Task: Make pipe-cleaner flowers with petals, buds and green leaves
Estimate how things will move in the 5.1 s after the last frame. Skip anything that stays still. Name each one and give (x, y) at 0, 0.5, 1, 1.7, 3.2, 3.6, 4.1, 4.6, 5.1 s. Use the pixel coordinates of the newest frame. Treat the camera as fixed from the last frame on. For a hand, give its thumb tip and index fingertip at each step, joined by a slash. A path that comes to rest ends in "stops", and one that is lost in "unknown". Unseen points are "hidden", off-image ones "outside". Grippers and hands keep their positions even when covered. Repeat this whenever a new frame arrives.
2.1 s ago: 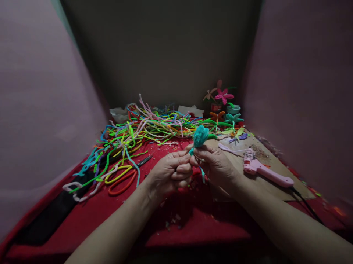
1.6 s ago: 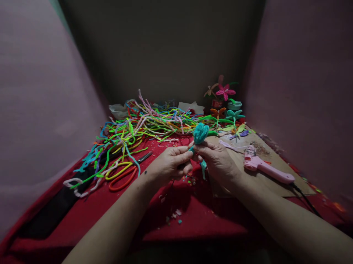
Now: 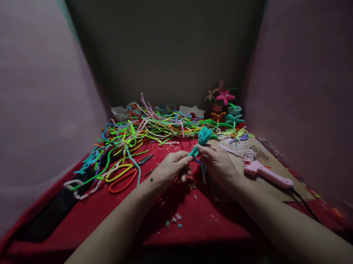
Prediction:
left hand: (195, 156)/(194, 162) (194, 158)/(194, 161) (196, 153)/(195, 160) (194, 156)/(195, 166) (197, 161)/(197, 167) (191, 166)/(195, 168) (194, 164)/(194, 170) (193, 167)/(194, 168) (191, 161)/(192, 162)
right hand: (199, 146)/(201, 151) (195, 149)/(195, 154) (195, 152)/(195, 158) (194, 154)/(192, 154) (195, 152)/(192, 155) (194, 153)/(194, 158) (193, 152)/(194, 158) (193, 152)/(195, 158) (195, 151)/(195, 155)

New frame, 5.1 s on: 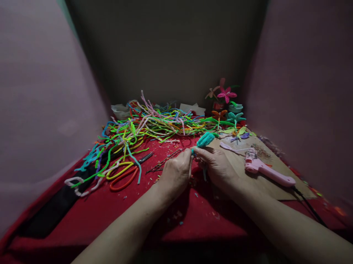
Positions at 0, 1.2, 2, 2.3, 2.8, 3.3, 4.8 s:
teal pipe-cleaner flower bud with stem: (204, 142) (201, 139) (204, 139) (204, 140) (199, 146) (193, 160) (196, 149)
left hand: (192, 159)/(193, 160) (195, 155)/(197, 162) (193, 157)/(189, 168) (193, 157)/(194, 166) (199, 142)/(208, 133) (199, 151)/(196, 157) (205, 156)/(205, 149)
right hand: (196, 149)/(196, 153) (194, 152)/(192, 153) (196, 152)/(191, 149) (196, 152)/(190, 148) (192, 162)/(187, 160) (192, 175)/(186, 174) (191, 165)/(181, 165)

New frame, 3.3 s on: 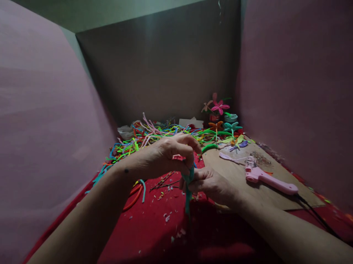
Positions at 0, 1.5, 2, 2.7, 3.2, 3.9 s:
teal pipe-cleaner flower bud with stem: (189, 176) (191, 166) (193, 166) (205, 147) (202, 152) (198, 153)
left hand: (192, 168)/(189, 174) (197, 172)/(197, 165) (198, 171)/(196, 169) (197, 172)/(192, 160) (192, 170)/(192, 172) (194, 169)/(193, 178)
right hand: (190, 190)/(184, 190) (188, 180)/(179, 181) (190, 179)/(180, 181) (200, 157)/(197, 160) (197, 161)/(197, 164) (194, 162)/(192, 167)

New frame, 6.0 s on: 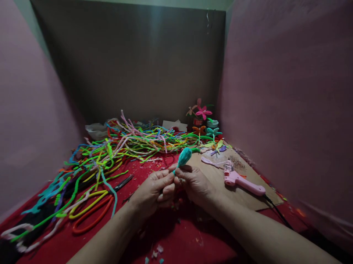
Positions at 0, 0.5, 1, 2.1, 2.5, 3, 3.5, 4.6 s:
left hand: (176, 173)/(179, 180) (174, 179)/(176, 179) (175, 178)/(177, 180) (176, 180)/(179, 181) (175, 181)/(178, 175) (175, 176)/(178, 178) (175, 172)/(177, 172) (177, 172)/(179, 179)

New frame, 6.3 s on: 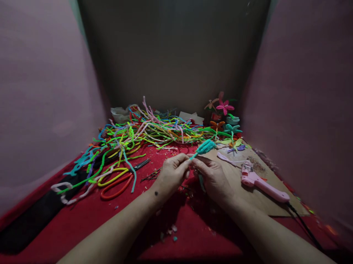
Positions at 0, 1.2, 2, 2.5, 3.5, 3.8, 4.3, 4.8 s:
left hand: (194, 161)/(193, 169) (190, 166)/(194, 166) (195, 160)/(194, 167) (193, 164)/(194, 169) (192, 165)/(193, 173) (195, 162)/(195, 171) (193, 161)/(195, 168) (198, 167)/(194, 174)

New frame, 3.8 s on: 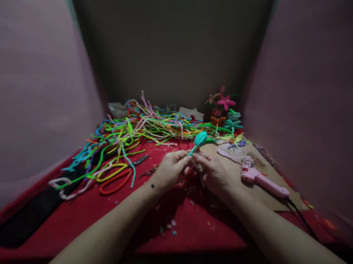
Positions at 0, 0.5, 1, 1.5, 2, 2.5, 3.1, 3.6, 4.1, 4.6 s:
teal pipe-cleaner flower bud with stem: (199, 141) (203, 143) (206, 142) (205, 146) (203, 143) (202, 140) (201, 144) (202, 145) (198, 140) (198, 141)
left hand: (195, 158)/(194, 167) (192, 157)/(195, 164) (197, 163)/(193, 170) (188, 163)/(187, 166) (192, 157)/(191, 167) (192, 158)/(194, 164) (193, 154)/(187, 166) (188, 164)/(189, 164) (189, 158)/(188, 166) (193, 158)/(189, 167)

